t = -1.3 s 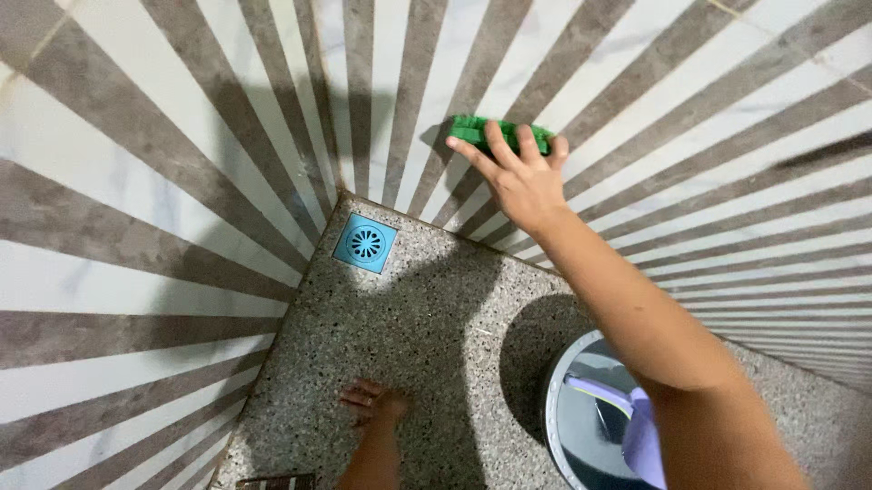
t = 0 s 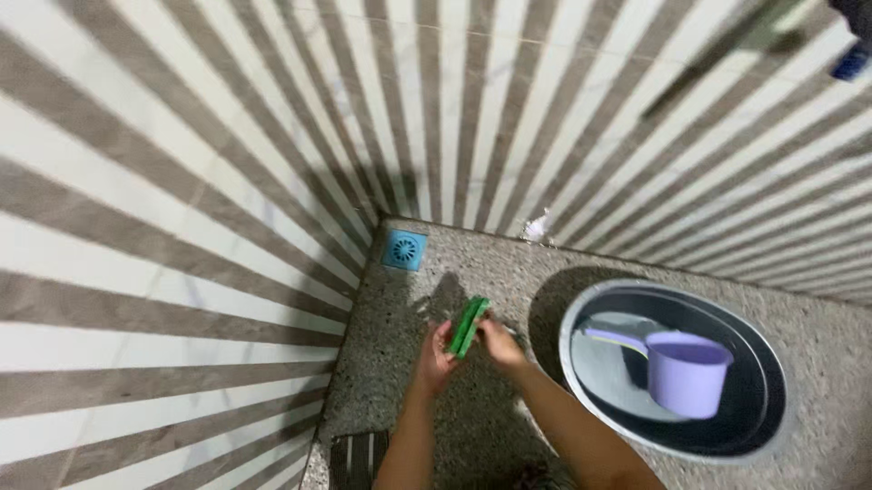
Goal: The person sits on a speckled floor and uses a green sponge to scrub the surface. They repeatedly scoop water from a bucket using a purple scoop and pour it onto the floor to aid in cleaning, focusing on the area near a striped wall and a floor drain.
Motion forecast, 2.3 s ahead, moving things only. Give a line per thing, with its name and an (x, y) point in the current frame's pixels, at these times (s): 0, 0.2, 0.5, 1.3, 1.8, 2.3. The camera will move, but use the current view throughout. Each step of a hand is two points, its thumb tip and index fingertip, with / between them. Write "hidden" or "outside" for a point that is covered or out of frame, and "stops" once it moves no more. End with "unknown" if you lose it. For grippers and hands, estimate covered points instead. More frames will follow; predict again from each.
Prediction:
green scrub brush: (467, 327) (478, 347) (483, 347) (494, 340) (469, 328) (422, 317)
purple plastic water scoop: (683, 370) (683, 370) (683, 370) (642, 358) (555, 347) (616, 255)
left hand: (435, 326)/(450, 324) (474, 334)/(472, 333) (485, 336)/(476, 342) (503, 328)/(475, 320) (482, 324)/(464, 314) (436, 309)/(416, 309)
right hand: (474, 311)/(478, 302) (493, 333)/(484, 321) (618, 320)/(628, 336) (634, 375)/(622, 382) (591, 396)/(587, 398) (625, 236)/(617, 251)

